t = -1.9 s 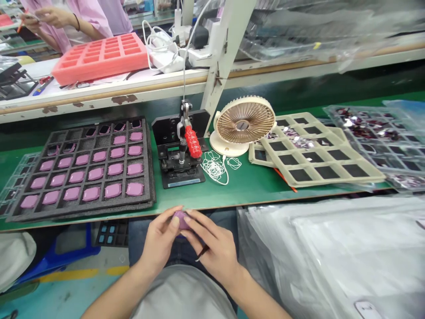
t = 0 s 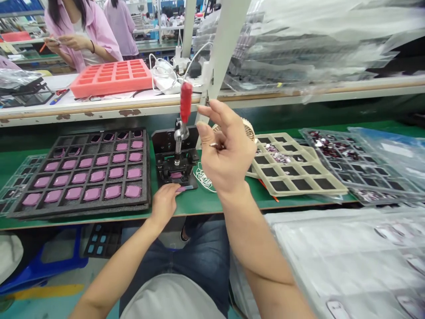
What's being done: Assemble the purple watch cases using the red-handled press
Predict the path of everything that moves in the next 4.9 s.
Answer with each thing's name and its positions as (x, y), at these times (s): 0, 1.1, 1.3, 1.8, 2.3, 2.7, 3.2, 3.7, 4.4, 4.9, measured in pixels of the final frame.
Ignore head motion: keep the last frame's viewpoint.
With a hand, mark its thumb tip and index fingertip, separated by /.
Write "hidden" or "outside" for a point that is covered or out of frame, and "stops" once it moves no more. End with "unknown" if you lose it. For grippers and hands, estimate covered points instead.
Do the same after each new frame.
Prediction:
purple watch case: (181, 189) hidden hidden hidden (176, 174) hidden hidden hidden hidden hidden
purple watch case: (176, 175) (199, 188) (149, 174) (106, 146) stops
purple watch case: (74, 152) (74, 152) (74, 152) (74, 152) (74, 152) (76, 155) (80, 159) (85, 166) (169, 217) (171, 216)
black tweezers: hidden hidden hidden hidden (173, 90) (190, 185) (226, 206) (225, 218) (198, 234) (199, 238)
red press handle: (186, 100) (173, 101) (173, 101) (173, 101) (179, 92) (184, 148) stops
left hand: (177, 192)/(183, 188) (176, 188)/(182, 174) (183, 186)/(181, 173) (186, 188)/(181, 171) (182, 200)/(180, 185) (163, 222)/(175, 211) (81, 146)/(76, 145) (78, 156)/(89, 154) (177, 213)/(177, 209) (179, 215)/(179, 207)
right hand: (201, 137)/(195, 124) (197, 195)/(197, 182) (143, 179)/(141, 169) (104, 149)/(103, 152) (168, 94)/(172, 96) (186, 169)/(185, 156) (224, 190)/(216, 193) (213, 213)/(212, 207) (182, 227)/(177, 219) (184, 229)/(179, 223)

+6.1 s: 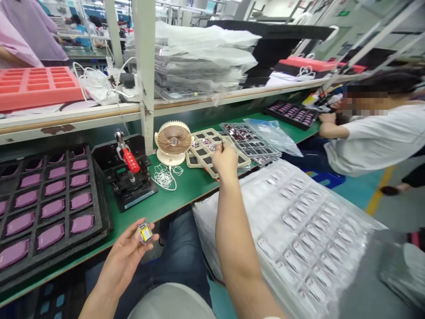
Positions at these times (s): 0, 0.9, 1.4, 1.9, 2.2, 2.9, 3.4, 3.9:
purple watch case: (145, 232) (149, 238) (143, 233) (142, 237) (135, 235) (139, 226) stops
black tweezers: (222, 146) (227, 131) (161, 213) (165, 217) (167, 219) (166, 231) (160, 237) (156, 233)
left hand: (140, 230)/(144, 218) (144, 233)/(150, 222) (145, 231)/(153, 222) (140, 234)/(148, 223) (131, 232)/(137, 218) (133, 224)/(136, 217) (134, 226)/(129, 215) (137, 231)/(133, 221)
right hand: (216, 146)/(213, 148) (217, 141)/(218, 143) (150, 224)/(157, 225) (153, 220)/(152, 229) (153, 225)/(152, 229) (153, 229)/(147, 223) (148, 234)/(142, 233) (146, 234)/(144, 227)

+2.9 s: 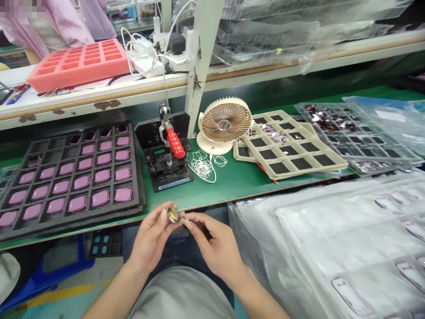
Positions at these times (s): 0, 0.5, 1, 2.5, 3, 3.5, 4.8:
purple watch case: (173, 214) (171, 213) (172, 215) hidden (192, 249) (184, 239) (177, 229)
purple watch back cover: hidden hidden hidden (370, 242) (197, 233) (189, 240) (178, 228)
black tweezers: (203, 229) (195, 234) (190, 227) hidden (225, 236) (222, 261) hidden
left hand: (167, 210)/(170, 204) (168, 213)/(163, 200) (170, 219)/(167, 207) unknown
right hand: (187, 222)/(181, 214) (182, 226)/(175, 223) (179, 225)/(178, 217) (337, 224)/(335, 220) (206, 234)/(203, 234) (191, 252)/(192, 243) (181, 236)/(182, 230)

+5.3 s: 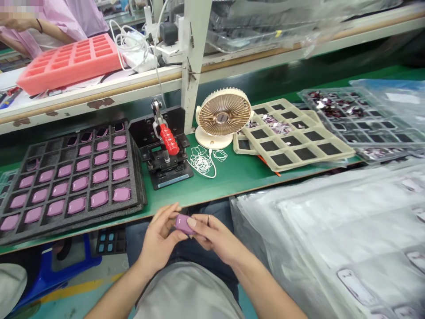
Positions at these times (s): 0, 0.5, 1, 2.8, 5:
purple watch case: hidden hidden (167, 167) (61, 156) (68, 155)
purple watch case: (185, 224) (172, 207) (175, 189) hidden hidden
purple watch back cover: (185, 223) (172, 206) (175, 188) hidden hidden
black tweezers: (208, 221) hidden hidden hidden (216, 187)
red press handle: (169, 140) (169, 140) (147, 67) (165, 141) (165, 141)
left hand: (184, 229)/(180, 208) (171, 207)/(175, 201) (176, 190)/(182, 188) (171, 181)/(172, 169) (41, 155)/(36, 155)
right hand: (187, 219)/(196, 234) (191, 182)/(190, 191) (170, 109)/(169, 88) (53, 164)/(59, 156) (227, 174)/(207, 181)

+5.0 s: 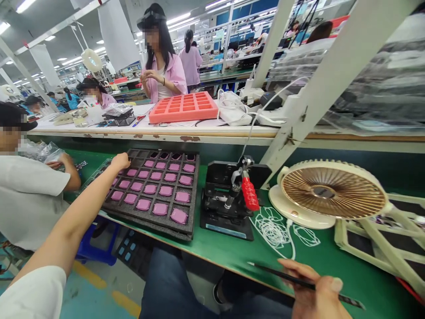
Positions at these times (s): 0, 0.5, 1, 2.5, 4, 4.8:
purple watch case: hidden (150, 185) (216, 259) (234, 273) (244, 305) (231, 287)
black tweezers: (302, 283) (271, 285) (248, 306) (336, 272) hidden (263, 306)
left hand: (134, 156)/(131, 154) (147, 180)/(150, 176) (214, 257)/(211, 249) (215, 259)/(225, 255) (229, 278)/(240, 274) (227, 276)/(237, 276)
right hand: (329, 276)/(285, 264) (253, 272)/(247, 260) (217, 277)/(217, 269) (307, 247)/(300, 245) unknown

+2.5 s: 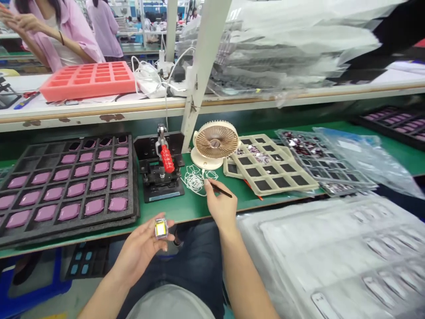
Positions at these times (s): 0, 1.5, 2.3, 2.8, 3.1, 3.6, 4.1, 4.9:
purple watch case: (161, 229) (171, 240) (169, 233) (161, 219) (161, 218) (161, 220) (170, 234) (193, 260)
black tweezers: (220, 189) hidden (190, 233) (202, 228) (187, 231) (185, 236) (190, 258) (405, 244)
left hand: (155, 223)/(164, 215) (166, 231)/(175, 222) (166, 230)/(175, 224) (156, 217)/(159, 206) (157, 222)/(155, 210) (159, 229)/(153, 218) (167, 235)/(165, 221) (190, 256)/(191, 244)

